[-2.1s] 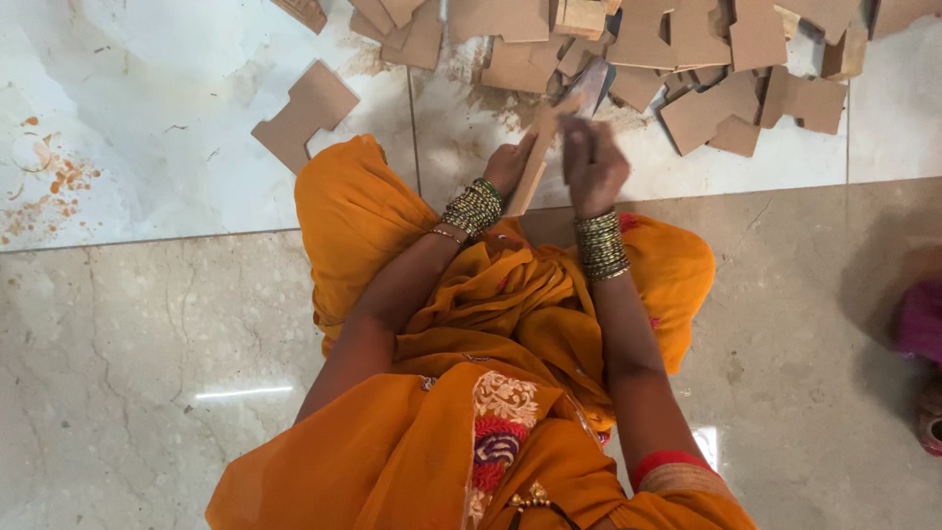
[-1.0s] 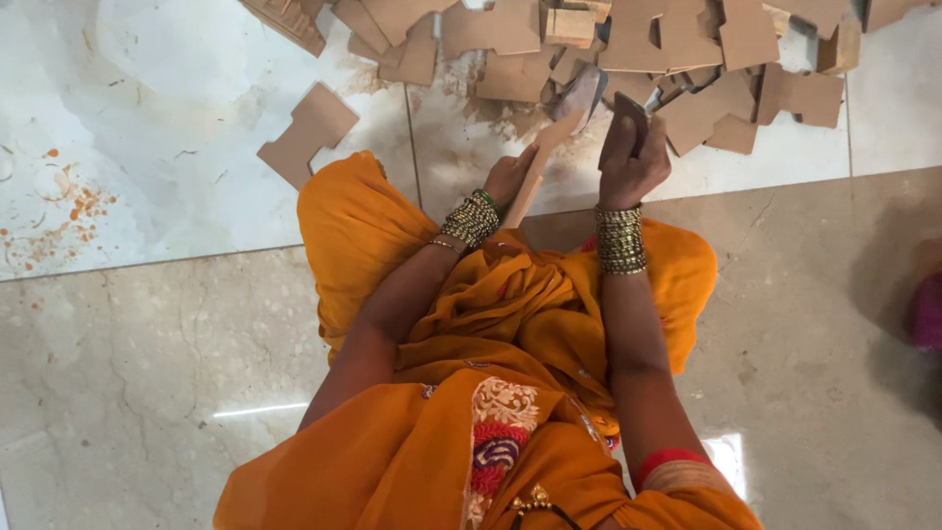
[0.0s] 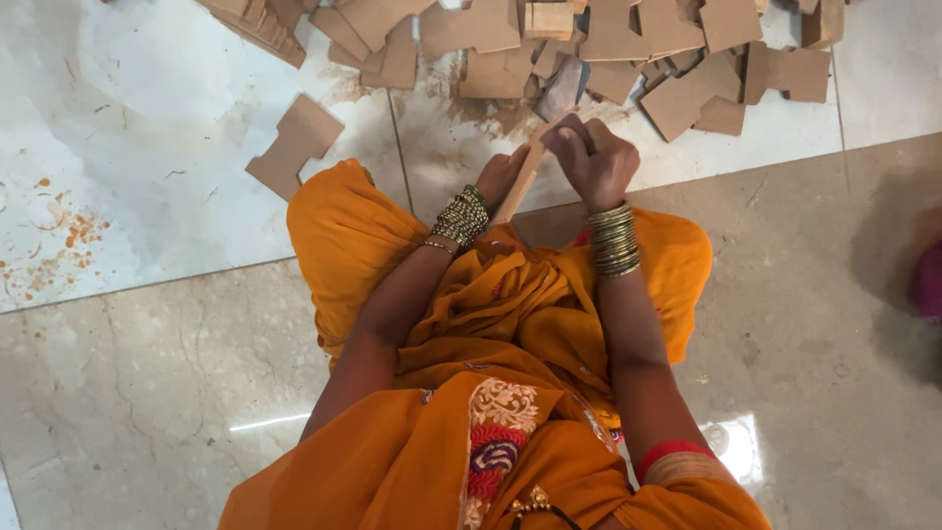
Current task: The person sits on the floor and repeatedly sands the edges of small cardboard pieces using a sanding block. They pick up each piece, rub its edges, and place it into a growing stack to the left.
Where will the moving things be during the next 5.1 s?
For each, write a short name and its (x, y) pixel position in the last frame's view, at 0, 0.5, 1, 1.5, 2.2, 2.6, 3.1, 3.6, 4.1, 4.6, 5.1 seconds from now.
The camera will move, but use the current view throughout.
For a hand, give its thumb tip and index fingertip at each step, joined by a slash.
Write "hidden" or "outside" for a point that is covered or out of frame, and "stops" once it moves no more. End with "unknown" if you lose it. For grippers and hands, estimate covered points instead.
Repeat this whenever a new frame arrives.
dark folded sandpaper: (567, 141) (557, 150) (561, 161) (577, 142) (526, 174) (528, 189) (525, 198) (501, 200) (535, 153) (521, 171) (536, 152)
notched brown cardboard piece: (525, 169) (520, 176) (525, 171) (528, 172) (516, 174) (510, 160) (503, 156) (491, 155) (513, 166) (506, 158) (521, 153)
left hand: (530, 140)/(524, 178) (527, 140)/(524, 178) (527, 141)/(523, 177) (528, 139)/(517, 174) (507, 124)/(511, 152) (511, 128)/(514, 158) (500, 123)/(502, 156) (502, 126)/(506, 156) (523, 127)/(531, 159) (515, 121)/(526, 155) (537, 124)/(534, 109)
right hand: (565, 128)/(585, 150) (555, 136)/(572, 148) (586, 128)/(579, 132) (588, 116)/(575, 126) (533, 149)/(519, 159) (527, 165)/(515, 169) (520, 165)/(509, 173) (507, 168)/(496, 178) (548, 133)/(531, 130) (532, 147)/(518, 154) (537, 132)/(526, 140)

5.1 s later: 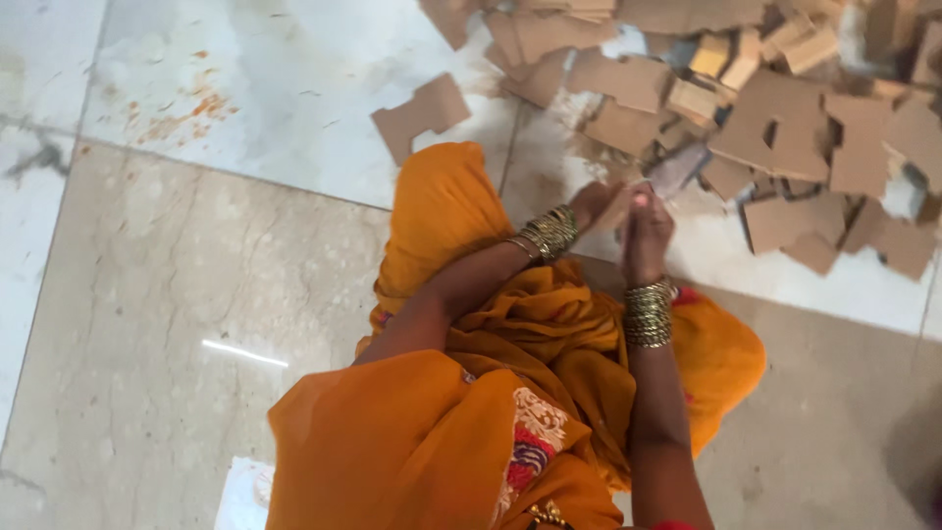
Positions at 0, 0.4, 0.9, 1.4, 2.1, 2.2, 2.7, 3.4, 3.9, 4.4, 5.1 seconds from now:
dark folded sandpaper: (633, 213) (640, 228) (636, 214) (679, 219) (589, 229) (585, 229) (623, 211) (652, 207) (687, 204) (663, 202) (623, 196)
notched brown cardboard piece: (614, 209) (627, 201) (621, 204) (627, 208) (622, 174) (619, 169) (637, 167) (635, 186) (640, 189) (634, 146) (596, 162)
left hand: (642, 189)/(644, 176) (635, 165)/(618, 187) (634, 177)/(626, 176) (643, 168)/(619, 185) (641, 210)/(627, 205) (638, 197)/(620, 192) (636, 172)/(618, 184) (638, 181)/(626, 179) (640, 185)/(618, 163) (635, 165)/(609, 130) (606, 153)/(607, 115)
right hand: (643, 196)/(628, 199) (650, 203)/(637, 216) (649, 192)/(638, 199) (692, 191)/(665, 187) (609, 202)/(617, 202) (607, 202)/(612, 201) (632, 187)/(632, 193) (671, 179)/(669, 194) (715, 174)/(708, 197) (650, 186)/(674, 194) (625, 211)/(643, 209)

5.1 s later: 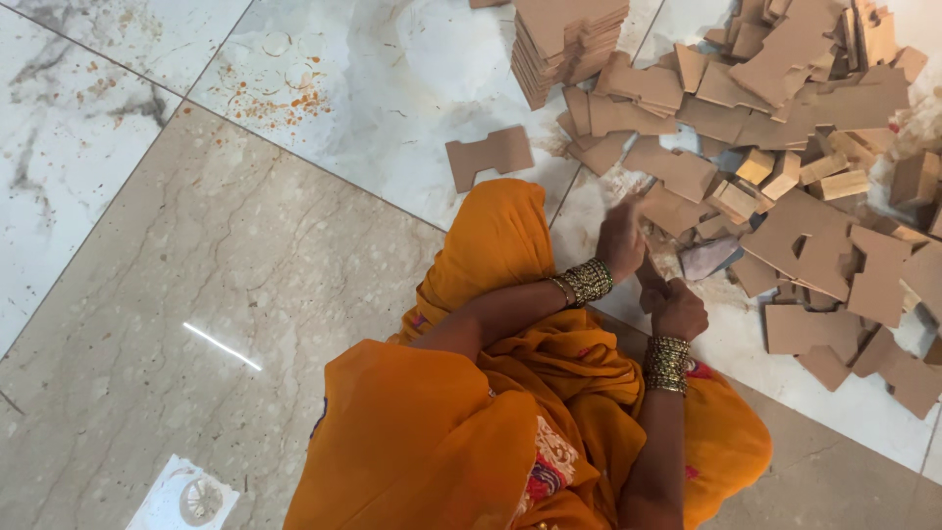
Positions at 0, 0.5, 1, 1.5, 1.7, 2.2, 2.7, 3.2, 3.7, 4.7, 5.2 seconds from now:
dark folded sandpaper: (651, 275) (695, 300) (702, 306) (713, 299) (691, 295) (708, 300) (705, 306) (687, 313) (674, 306) stops
notched brown cardboard piece: (636, 236) (660, 278) (666, 269) (664, 290) (657, 288) (676, 264) (512, 77) (468, 152) (489, 165) (492, 165) (470, 172)
left hand: (645, 230)/(655, 197) (645, 276)/(653, 266) (665, 279)/(646, 259) (668, 276)/(671, 252) (662, 288)/(673, 264) (677, 267)/(697, 238) (486, 121)/(505, 106) (447, 135)/(456, 125) (466, 180)/(499, 166) (499, 186)/(483, 144) (479, 183)/(461, 149)
right hand: (649, 289)/(666, 291) (692, 284)/(710, 290) (712, 286)/(724, 284) (710, 284)/(720, 280) (688, 281)/(697, 276) (713, 289)/(720, 281) (714, 293)/(723, 287) (697, 299)/(707, 292) (672, 293)/(679, 289) stops

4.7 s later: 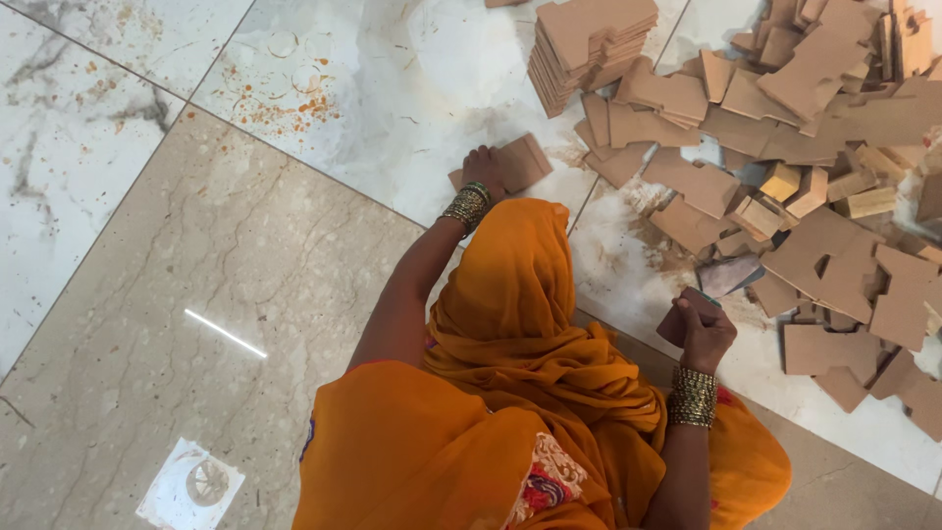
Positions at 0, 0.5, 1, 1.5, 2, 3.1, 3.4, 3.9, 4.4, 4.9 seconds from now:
dark folded sandpaper: (686, 317) (685, 314) (687, 313) (687, 314) (684, 314) (687, 319) (683, 320) (681, 317) (689, 312) (710, 293)
notched brown cardboard piece: (503, 166) (480, 175) (480, 172) (467, 150) (468, 164) (463, 166) (474, 161) (488, 148) stops
notched brown cardboard piece: (514, 163) (491, 173) (487, 171) (475, 154) (474, 165) hidden hidden hidden hidden hidden
left hand: (510, 188)/(494, 145) (490, 185)/(471, 149) (486, 188)/(464, 150) (486, 166)/(466, 129) (491, 187)/(463, 145) (465, 186)/(450, 170) (472, 179)/(460, 166) (490, 168)/(476, 157) (514, 188)/(497, 175) (523, 195)/(538, 191)
right hand: (682, 302)/(688, 303) (681, 299)/(689, 301) (683, 298)/(693, 297) (684, 298)/(692, 298) (682, 299)/(691, 298) (682, 304)/(691, 306) (678, 305)/(689, 308) (674, 303)/(686, 301) (685, 297)/(696, 304) (709, 278)/(719, 284)

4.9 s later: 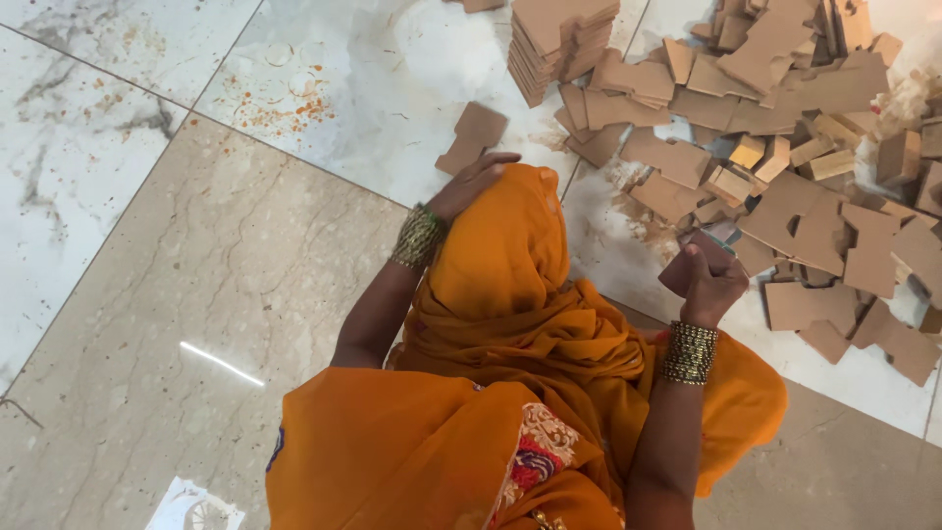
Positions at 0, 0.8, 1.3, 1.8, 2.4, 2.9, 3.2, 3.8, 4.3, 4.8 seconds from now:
dark folded sandpaper: (692, 264) (662, 262) (664, 276) (676, 280) (672, 274) (679, 272) (687, 266) (653, 267) (621, 258) (632, 263)
notched brown cardboard piece: (665, 155) (665, 155) (665, 155) (665, 155) (667, 164) (692, 174) (676, 154) (610, 205) (608, 201) (614, 219)
left hand: (510, 178)/(524, 176) (598, 293)/(605, 288) (621, 310)/(625, 304) (621, 249)/(622, 231) (674, 152)/(683, 130) (693, 198)/(701, 140) (678, 172)/(676, 148) (617, 203)/(637, 195) (616, 194)/(632, 197) (612, 199)/(621, 203)
right hand: (689, 249)/(699, 254) (656, 242)/(673, 245) (655, 256)/(668, 255) (673, 259)/(682, 266) (672, 260)/(680, 261) (682, 255)/(691, 256) (694, 248)/(704, 249) (680, 243)/(660, 248) (646, 233)/(634, 245) (663, 239)/(650, 257)

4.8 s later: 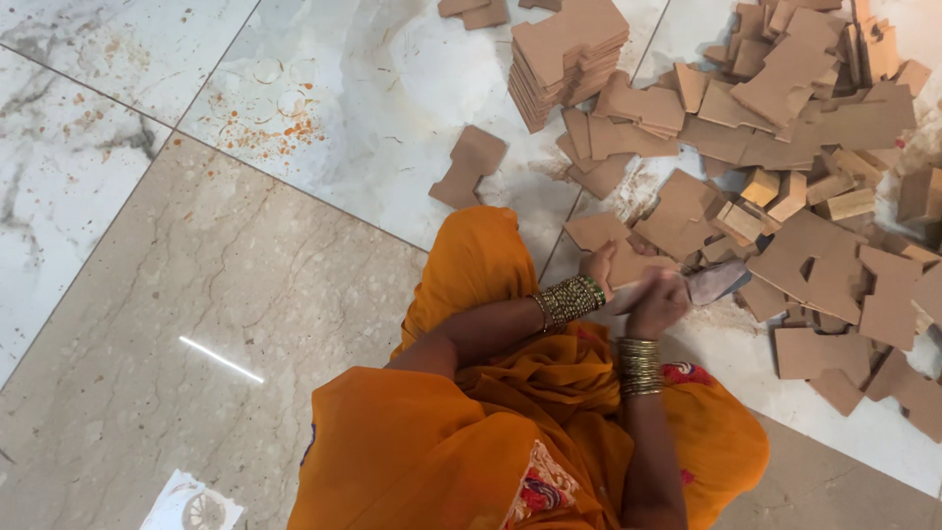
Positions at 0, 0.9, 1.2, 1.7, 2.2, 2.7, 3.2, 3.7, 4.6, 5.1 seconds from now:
dark folded sandpaper: (636, 293) (653, 295) (632, 299) (668, 298) (686, 305) (639, 308) (616, 311) (631, 315) (642, 310) (655, 306)
notched brown cardboard piece: (618, 250) (615, 251) (613, 248) (621, 254) (626, 248) (645, 249) (638, 249) (665, 251) (652, 279) (650, 282)
left hand: (617, 226)/(627, 229) (614, 230)/(629, 235) (612, 228)/(625, 232) (618, 234)/(621, 245) (634, 238)/(646, 246) (643, 239)/(637, 263) (635, 242)/(622, 255) (644, 261)/(635, 265) (650, 275)/(640, 284) (650, 276)/(644, 279)
right hand: (670, 270)/(655, 288) (679, 276)/(668, 288) (660, 274)/(654, 284) (697, 276)/(686, 295) (724, 285)/(705, 307) (655, 280)/(643, 290) (629, 282)/(625, 298) (640, 286)/(630, 298) (654, 281)/(652, 288) (679, 277)/(680, 290)

